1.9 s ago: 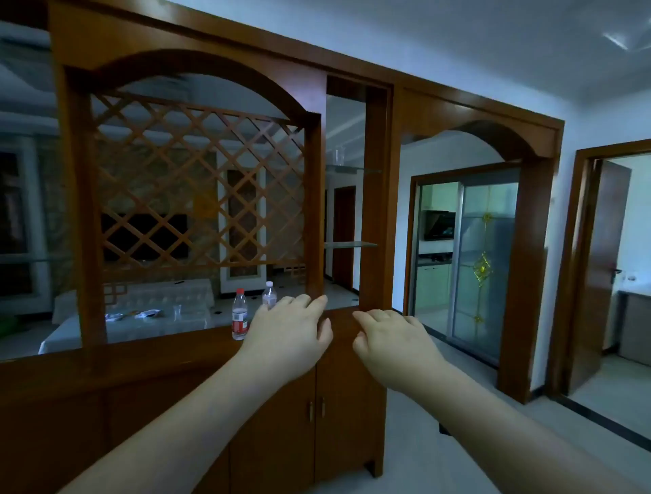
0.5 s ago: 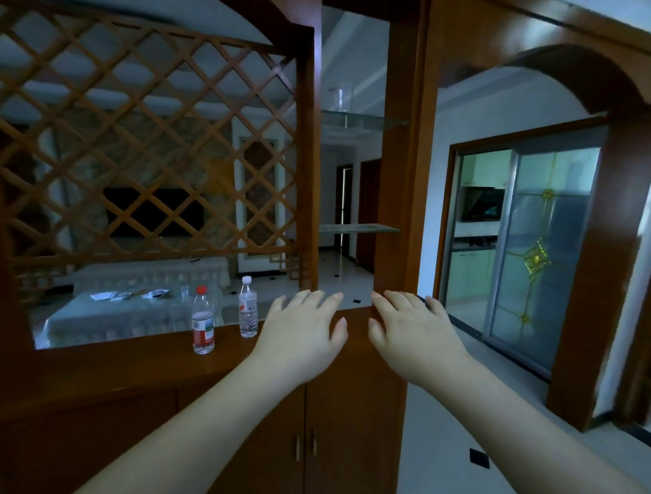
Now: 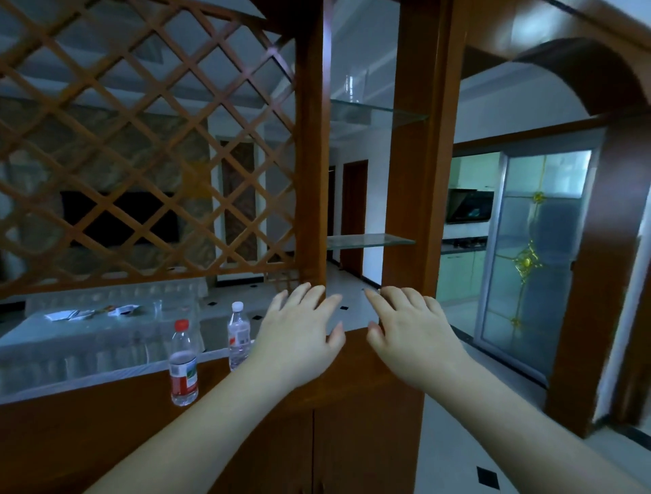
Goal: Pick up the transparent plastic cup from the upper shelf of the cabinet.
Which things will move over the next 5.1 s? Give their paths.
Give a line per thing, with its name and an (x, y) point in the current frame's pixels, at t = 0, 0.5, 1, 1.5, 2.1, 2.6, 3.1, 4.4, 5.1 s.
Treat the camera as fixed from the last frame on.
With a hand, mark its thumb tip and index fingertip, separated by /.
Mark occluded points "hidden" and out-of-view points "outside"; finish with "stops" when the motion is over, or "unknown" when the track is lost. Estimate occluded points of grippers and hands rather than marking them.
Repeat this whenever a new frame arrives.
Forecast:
transparent plastic cup: (354, 86) (354, 86) (354, 86) (354, 86) (354, 86) (354, 86) (355, 86) (403, 152) (390, 208)
left hand: (343, 315)/(341, 284) (367, 277)/(364, 253) (389, 223)/(387, 208) (367, 178)/(366, 169) (350, 113)/(352, 106) (356, 109)/(345, 87) (347, 103)/(336, 84) (407, 167)/(400, 159) (397, 227)/(387, 213)
right hand: (367, 318)/(367, 283) (375, 282)/(374, 258) (398, 220)/(392, 202) (371, 173)/(365, 161) (373, 90)/(371, 86) (364, 77)/(385, 63) (347, 75)/(368, 79) (412, 143)/(401, 132) (404, 198)/(391, 189)

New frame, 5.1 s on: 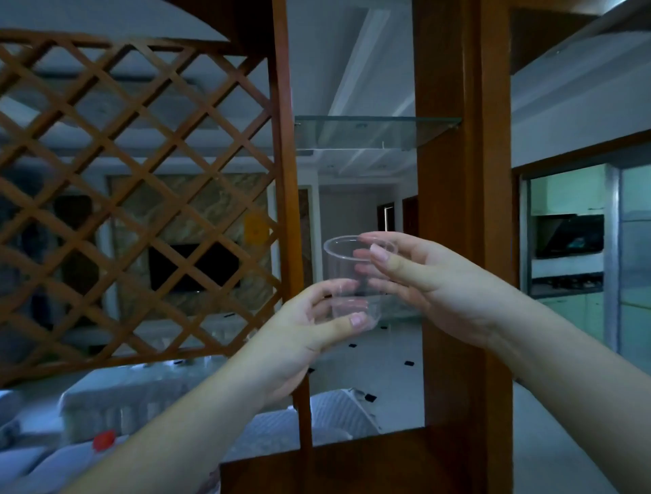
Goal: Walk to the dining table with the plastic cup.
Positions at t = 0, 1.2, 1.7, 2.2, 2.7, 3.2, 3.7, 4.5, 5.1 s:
transparent plastic cup: (357, 280) outside hidden hidden hidden hidden hidden hidden hidden
left hand: (370, 321)/(362, 287) outside unknown
right hand: (370, 263)/(357, 243) outside/(475, 425) unknown

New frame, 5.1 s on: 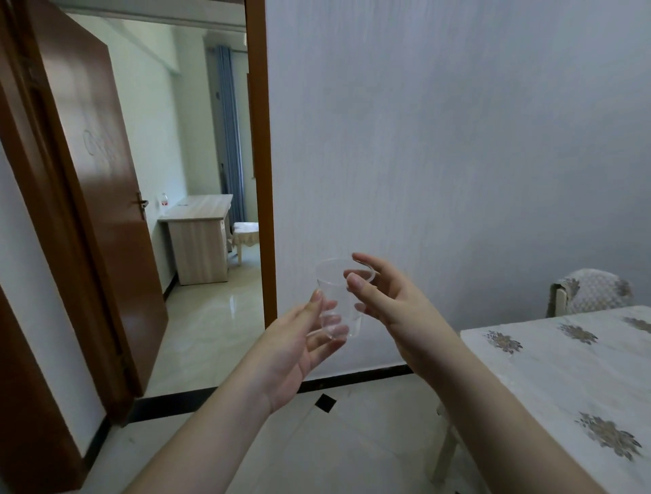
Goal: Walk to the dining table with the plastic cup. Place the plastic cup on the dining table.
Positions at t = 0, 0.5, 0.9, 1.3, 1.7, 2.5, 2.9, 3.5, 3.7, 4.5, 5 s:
transparent plastic cup: (343, 297) (385, 242) (389, 224) (361, 210) (365, 207) (430, 205) (445, 205) (452, 199) (464, 202) (538, 217) (567, 234)
left hand: (323, 292)/(336, 305) (374, 235)/(380, 248) (378, 218)/(385, 230) (353, 205)/(360, 215) (357, 202)/(365, 212) (424, 201)/(430, 210) (438, 202)/(444, 210) (447, 196)/(452, 204) (459, 199)/(465, 208) (534, 214)/(541, 226) (566, 233)/(571, 243)
right hand: (349, 281)/(349, 255) (396, 224)/(392, 216) (396, 208)/(395, 202) (364, 196)/(366, 191) (364, 193)/(369, 190) (430, 192)/(437, 192) (444, 194)/(452, 195) (447, 189)/(459, 190) (460, 194)/(471, 193) (534, 207)/(549, 208) (560, 222)/(581, 225)

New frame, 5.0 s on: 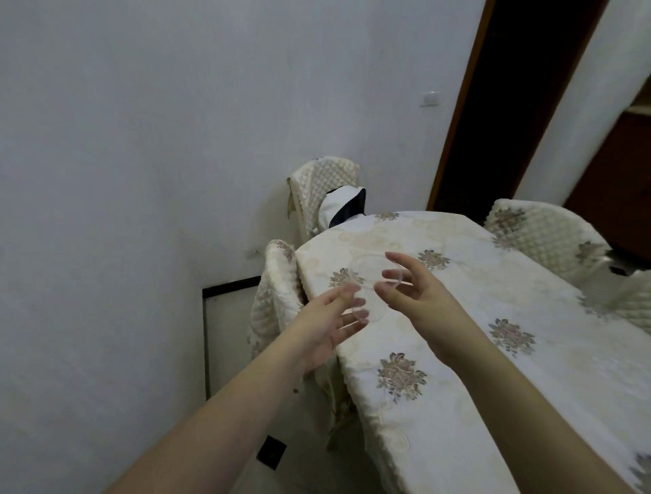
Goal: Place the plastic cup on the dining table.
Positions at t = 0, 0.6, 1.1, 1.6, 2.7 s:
transparent plastic cup: (370, 287) (355, 286) (368, 296) (373, 308) (364, 303)
left hand: (354, 283)/(361, 291) (345, 280)/(352, 286) (361, 290)/(363, 293) (364, 304)/(367, 307) (351, 284)/(362, 291)
right hand: (377, 284)/(382, 251) (347, 287)/(366, 262) (364, 297)/(381, 279) (370, 308)/(385, 294) (374, 291)/(378, 288)

